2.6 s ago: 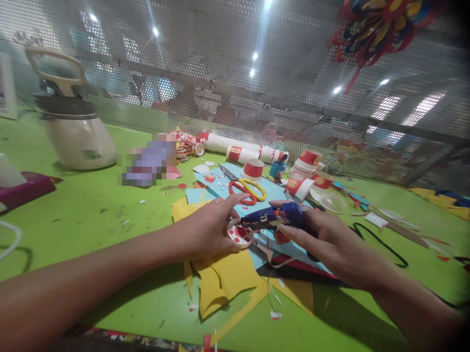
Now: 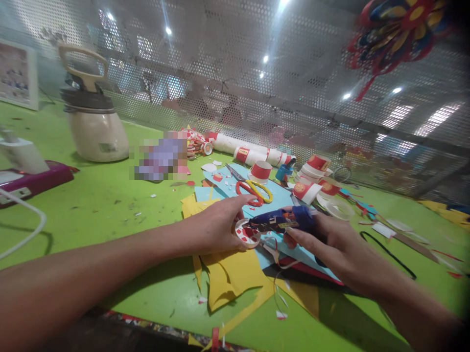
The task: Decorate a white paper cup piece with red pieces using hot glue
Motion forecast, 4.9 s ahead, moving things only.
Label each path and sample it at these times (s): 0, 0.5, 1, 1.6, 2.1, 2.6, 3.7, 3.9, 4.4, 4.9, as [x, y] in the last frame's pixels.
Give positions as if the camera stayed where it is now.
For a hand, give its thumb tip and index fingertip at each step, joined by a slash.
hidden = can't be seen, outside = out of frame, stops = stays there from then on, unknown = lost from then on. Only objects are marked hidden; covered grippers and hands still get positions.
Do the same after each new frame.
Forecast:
blue hot glue gun: [289, 219] [289, 220] [293, 221] [342, 187] [293, 212] [281, 207] stops
left hand: [254, 243]/[260, 204] [255, 244]/[263, 204] [255, 244]/[263, 207] [253, 245]/[259, 203] [249, 236]/[255, 194] [219, 185]/[223, 180] [214, 159]/[210, 167] [210, 155]/[208, 163] [221, 183]/[221, 188] [206, 155]/[205, 166]
right hand: [289, 229]/[288, 236] [288, 232]/[286, 239] [291, 234]/[288, 237] [326, 200]/[326, 178] [287, 219]/[285, 194] [283, 211]/[278, 210] [222, 215]/[221, 206] [223, 210]/[223, 202] [235, 202]/[234, 207] [218, 215]/[219, 206]

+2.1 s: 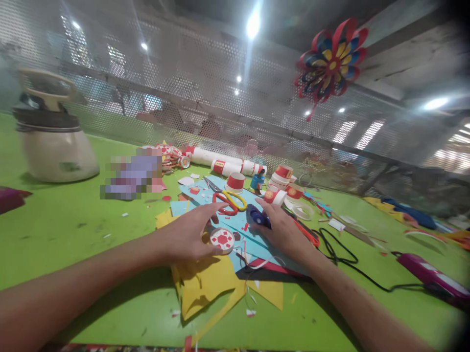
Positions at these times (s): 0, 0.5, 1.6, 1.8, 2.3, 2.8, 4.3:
blue hot glue gun: [259, 217] [245, 215] stops
left hand: [221, 244]/[227, 204] [193, 199]/[198, 194] [187, 175]/[184, 183] [183, 172]/[182, 179] [195, 197]/[195, 201] [180, 171]/[179, 182] [189, 187]/[189, 194]
right hand: [258, 224]/[256, 201] [251, 217]/[248, 217] [198, 227]/[198, 218] [200, 223]/[199, 215] [210, 214]/[210, 218] [194, 228]/[196, 219] [198, 225]/[199, 218]

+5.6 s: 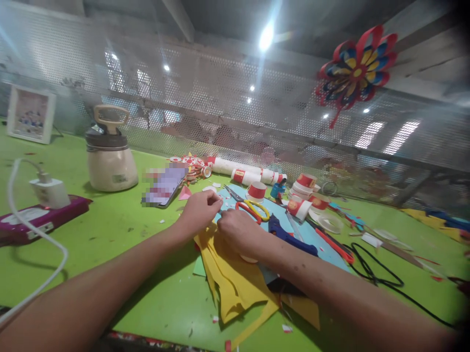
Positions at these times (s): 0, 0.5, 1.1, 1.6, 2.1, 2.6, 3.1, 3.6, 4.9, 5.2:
white paper cup disc with red decorations: [250, 258] [250, 258] [250, 258] [250, 258] [250, 258] [250, 258] [250, 249] stops
small red paper piece: hidden [248, 218] [253, 228] [254, 229] [253, 227] [253, 233] [249, 240] [251, 242] stops
left hand: [221, 203]/[221, 208] [240, 219]/[242, 222] [253, 231]/[255, 233] [252, 232]/[256, 232] [251, 229]/[252, 232] [240, 248]/[249, 223] [250, 259]/[258, 233] [254, 255]/[260, 214] [259, 258]/[261, 213] [257, 259]/[261, 214]
right hand: [218, 235]/[218, 226] [249, 218]/[249, 226] [253, 230]/[255, 235] [254, 231]/[256, 238] [253, 229]/[254, 234] [257, 235]/[255, 241] [254, 239]/[249, 247] stops

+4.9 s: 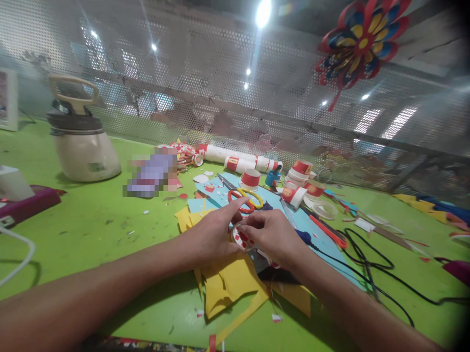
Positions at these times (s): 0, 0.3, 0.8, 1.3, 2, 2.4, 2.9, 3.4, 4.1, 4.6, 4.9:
right hand: [243, 228]/[239, 238] [243, 227]/[240, 234] [248, 226]/[243, 232] [248, 228]/[243, 241] [248, 230]/[238, 239] [247, 232]/[237, 240] [248, 226]/[239, 232] [251, 231]/[239, 233] [250, 232]/[239, 237] [249, 234]/[236, 236] [248, 238]/[238, 243]

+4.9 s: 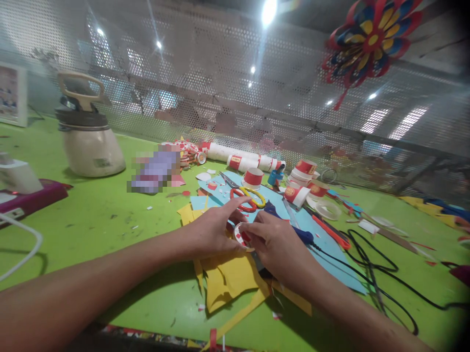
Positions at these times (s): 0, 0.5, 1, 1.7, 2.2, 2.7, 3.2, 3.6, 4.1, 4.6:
left hand: [249, 249]/[252, 201] [249, 249]/[253, 199] [250, 248]/[253, 200] [248, 246]/[255, 198] [247, 245]/[254, 197] [238, 240]/[254, 196] [247, 245]/[259, 194] [248, 248]/[262, 197] stops
right hand: [249, 235]/[240, 241] [251, 233]/[241, 237] [252, 231]/[242, 236] [251, 231]/[243, 241] [255, 230]/[242, 235] [280, 197]/[271, 190] [257, 219]/[252, 192] [255, 223]/[248, 196] [253, 224]/[245, 202] [254, 226]/[245, 203]

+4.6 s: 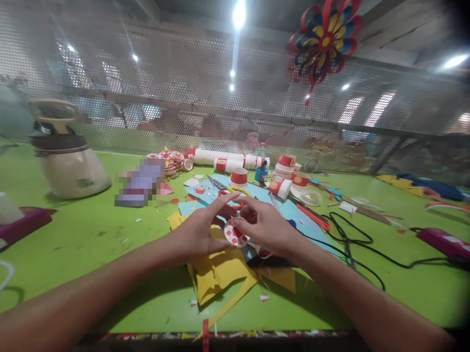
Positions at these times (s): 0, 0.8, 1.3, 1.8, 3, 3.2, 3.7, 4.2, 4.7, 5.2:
white paper cup disc with red decorations: [236, 232] [237, 232] [237, 234] [238, 235] [238, 234] [239, 234] [238, 235] [237, 231] [228, 214] [225, 211]
small red paper piece: [237, 231] [239, 231] [239, 233] [238, 234] [239, 233] [239, 233] [239, 234] [238, 230] [228, 214] [225, 210]
left hand: [235, 245]/[240, 195] [233, 246]/[241, 196] [234, 247]/[240, 195] [234, 247]/[242, 198] [234, 248]/[243, 198] [234, 248]/[242, 199] [232, 248]/[243, 199] [233, 245]/[243, 198] [227, 225]/[231, 184] [228, 223]/[226, 183]
right hand: [238, 222]/[229, 202] [239, 221]/[232, 201] [238, 224]/[231, 203] [236, 226]/[229, 205] [237, 224]/[230, 205] [235, 226]/[229, 206] [237, 228]/[228, 207] [240, 218]/[234, 198] [235, 207]/[233, 196] [233, 213]/[231, 202]

